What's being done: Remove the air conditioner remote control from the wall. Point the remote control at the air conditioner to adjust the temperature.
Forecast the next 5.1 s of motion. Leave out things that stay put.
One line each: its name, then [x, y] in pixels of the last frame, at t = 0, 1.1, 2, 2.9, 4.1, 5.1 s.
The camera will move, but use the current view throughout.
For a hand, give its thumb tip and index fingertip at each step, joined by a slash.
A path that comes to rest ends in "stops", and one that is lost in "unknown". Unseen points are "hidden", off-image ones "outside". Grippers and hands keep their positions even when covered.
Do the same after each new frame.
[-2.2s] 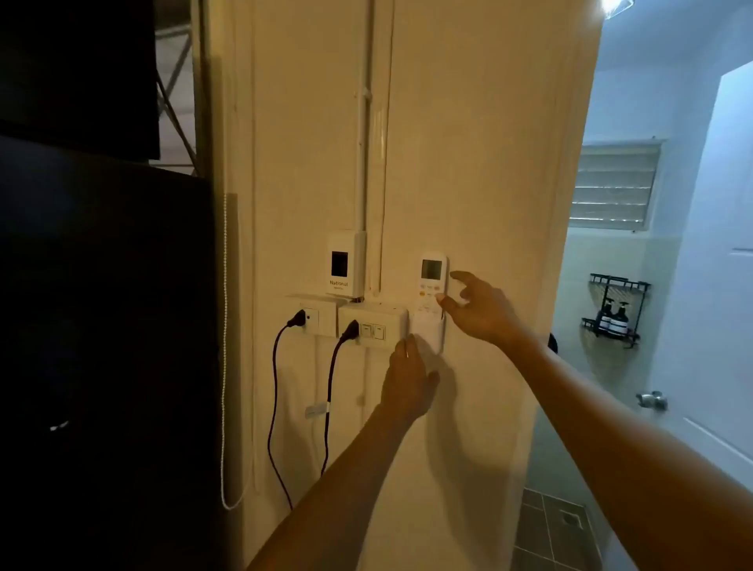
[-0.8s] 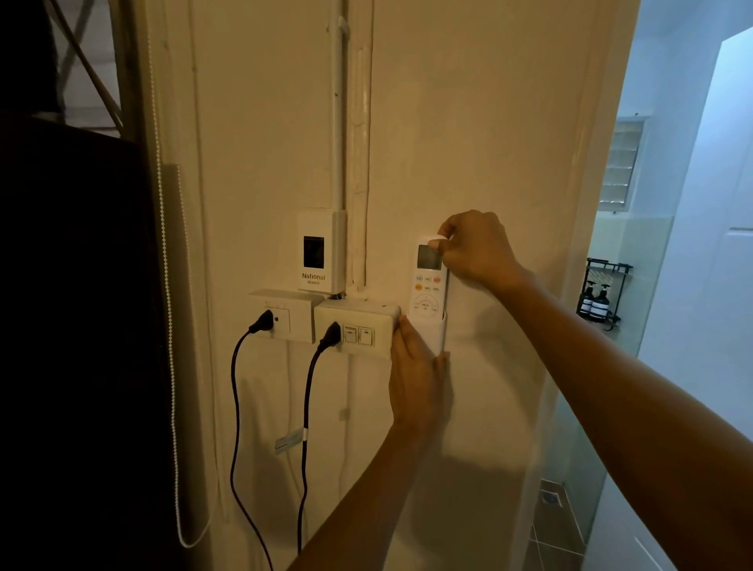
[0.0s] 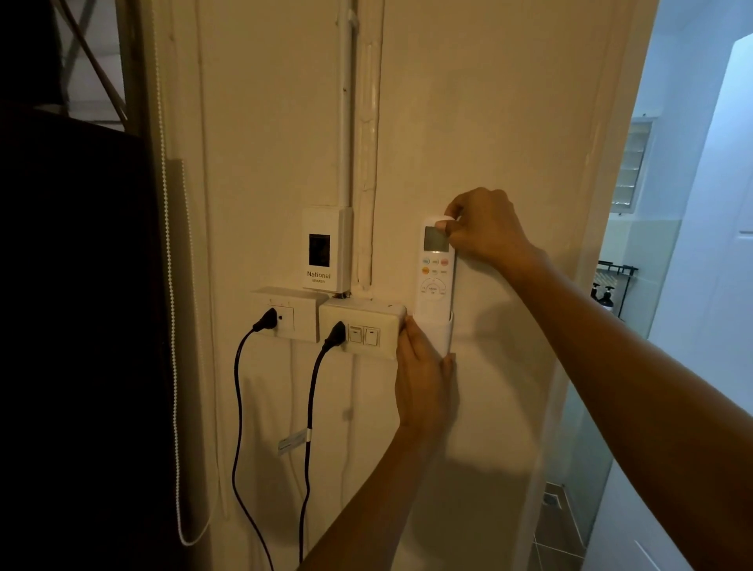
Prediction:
white air conditioner remote control: [435, 276] [450, 315] [405, 384] hidden hidden hidden
left hand: [452, 350]/[406, 315] [435, 312]/[442, 313] [387, 378]/[405, 371] unknown
right hand: [439, 224]/[444, 221] [452, 249]/[456, 251] [417, 289]/[409, 293] unknown

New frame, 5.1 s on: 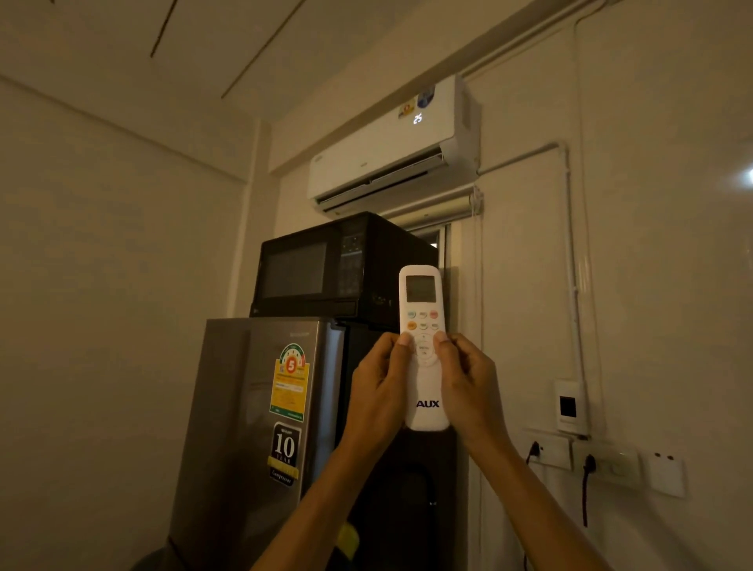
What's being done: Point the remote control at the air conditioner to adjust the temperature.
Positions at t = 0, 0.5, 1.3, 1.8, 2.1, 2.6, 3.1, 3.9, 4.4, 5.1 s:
white air conditioner remote control: [424, 346] [420, 343] [431, 335] stops
left hand: [408, 340]/[420, 346] [402, 338]/[415, 340] [413, 326]/[426, 333] [417, 316]/[430, 322] stops
right hand: [437, 339]/[433, 332] [431, 334]/[428, 329] [441, 314]/[434, 316] [444, 304]/[436, 308] stops

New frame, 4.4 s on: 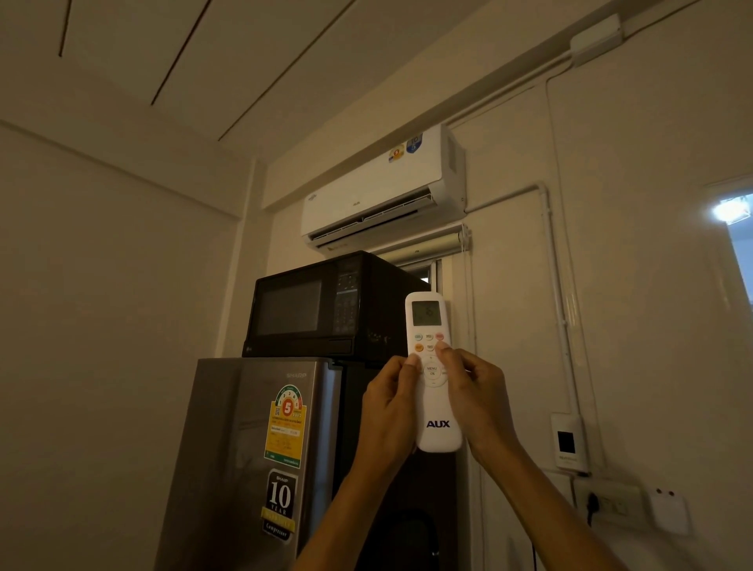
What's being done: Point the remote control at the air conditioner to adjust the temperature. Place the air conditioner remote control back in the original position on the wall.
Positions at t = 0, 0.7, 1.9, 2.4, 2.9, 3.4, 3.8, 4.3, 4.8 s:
white air conditioner remote control: [432, 370] [433, 372] [435, 374] [434, 377] [432, 378] [433, 434] [450, 479] [567, 538] [666, 531]
left hand: [415, 363]/[430, 365] [416, 365]/[431, 369] [418, 365]/[432, 371] [419, 368]/[432, 372] [414, 370]/[429, 377] [415, 427]/[429, 438] [430, 472]/[444, 485] [551, 528]/[566, 538] [651, 520]/[665, 523]
right hand: [440, 347]/[435, 350] [441, 349]/[435, 353] [444, 350]/[438, 353] [444, 352]/[437, 355] [441, 354]/[435, 359] [441, 409]/[433, 415] [464, 414]/[454, 433] [559, 463]/[553, 485] [663, 471]/[653, 491]

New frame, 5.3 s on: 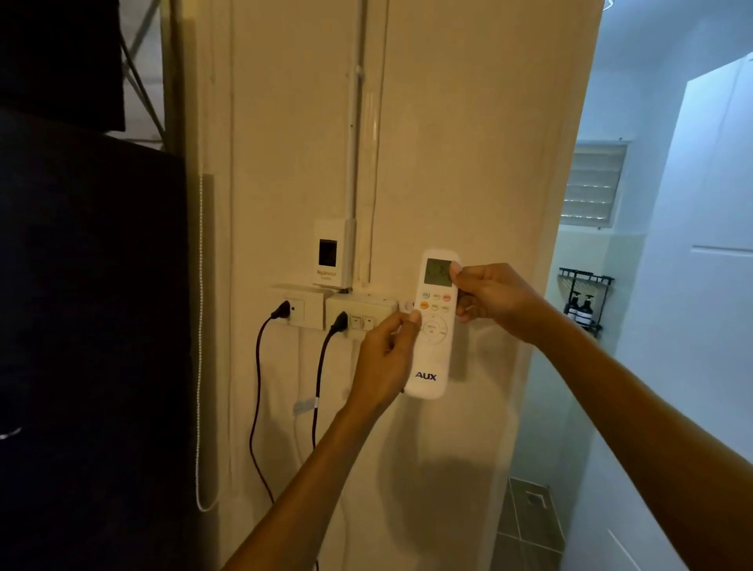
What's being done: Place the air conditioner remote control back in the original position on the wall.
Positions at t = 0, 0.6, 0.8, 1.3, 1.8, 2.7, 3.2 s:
white air conditioner remote control: [433, 324] [456, 289] [455, 272] [432, 261] [424, 273] [422, 290] [421, 290]
left hand: [417, 314]/[431, 311] [431, 332]/[406, 307] [440, 331]/[398, 302] stops
right hand: [448, 267]/[441, 294] [470, 246]/[467, 267] [471, 233]/[466, 252] [447, 223]/[444, 239] [434, 236]/[437, 242] [446, 249]/[433, 242] [455, 225]/[459, 211]

